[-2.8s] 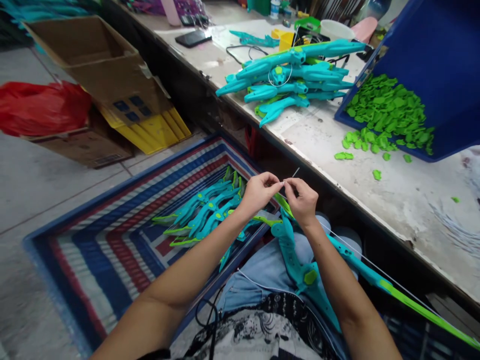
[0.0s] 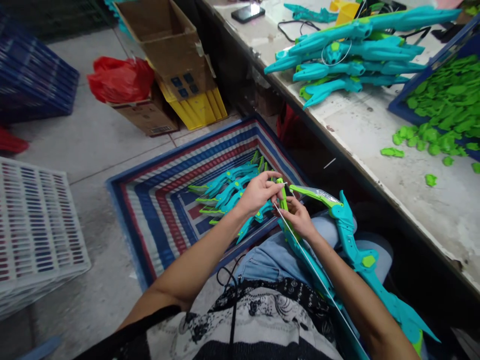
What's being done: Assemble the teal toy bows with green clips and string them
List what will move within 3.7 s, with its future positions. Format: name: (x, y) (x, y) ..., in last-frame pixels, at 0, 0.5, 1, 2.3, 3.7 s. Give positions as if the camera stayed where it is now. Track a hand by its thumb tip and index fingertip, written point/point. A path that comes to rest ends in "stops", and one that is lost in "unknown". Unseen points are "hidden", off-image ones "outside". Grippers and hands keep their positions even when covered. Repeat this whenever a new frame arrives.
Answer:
teal toy bow with green tips: (327, 288) (331, 295) (338, 285) (356, 310) (330, 298)
white bow string: (318, 280) (318, 279) (343, 277) (373, 317) (313, 302)
left hand: (289, 184)/(282, 178) (290, 185)/(281, 183) (302, 172)/(302, 180) (303, 187)/(304, 187) (314, 278)/(327, 282)
right hand: (278, 210)/(277, 202) (283, 185)/(283, 190) (302, 181)/(297, 187) (306, 183)/(298, 186) (356, 260)/(358, 243)

